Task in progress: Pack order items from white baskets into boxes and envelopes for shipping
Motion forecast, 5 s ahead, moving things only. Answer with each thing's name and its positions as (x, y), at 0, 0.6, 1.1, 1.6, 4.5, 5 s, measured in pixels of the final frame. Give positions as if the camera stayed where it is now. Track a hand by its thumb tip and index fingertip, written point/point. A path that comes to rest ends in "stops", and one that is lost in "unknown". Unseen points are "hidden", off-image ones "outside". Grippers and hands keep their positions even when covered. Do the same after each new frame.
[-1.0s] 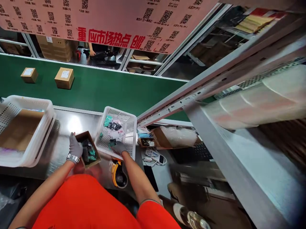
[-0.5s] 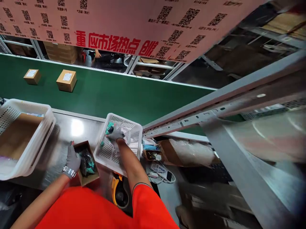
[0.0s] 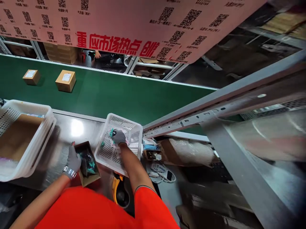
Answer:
small cardboard box: (87, 164) (84, 161) (85, 163) (85, 165) hidden (77, 167)
bunch of green and black packets: (113, 134) (79, 160) (84, 166) (84, 166) hidden hidden
pink printed card: (117, 141) (117, 141) (117, 141) (117, 141) hidden (105, 147)
left hand: (78, 154)/(75, 142) (73, 150)/(77, 143) (75, 155)/(75, 144) (75, 157)/(75, 145) unknown
right hand: (115, 136)/(114, 132) (83, 162)/(82, 156) (93, 155)/(88, 145) (103, 145)/(104, 144) unknown

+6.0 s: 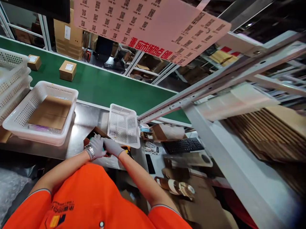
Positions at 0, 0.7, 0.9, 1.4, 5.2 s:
small cardboard box: (97, 140) (100, 142) (101, 141) (100, 143) (103, 146)
yellow tape dispenser: (126, 153) (126, 153) (126, 153) (126, 153) (130, 165)
left hand: (106, 151)/(102, 141) (103, 150)/(100, 140) (97, 148)/(93, 133) (101, 143)/(93, 132) (97, 133)/(93, 140)
right hand: (105, 144)/(102, 143) (97, 142)/(95, 141) (96, 143)/(95, 143) (104, 138)/(100, 136) (128, 175)/(125, 168)

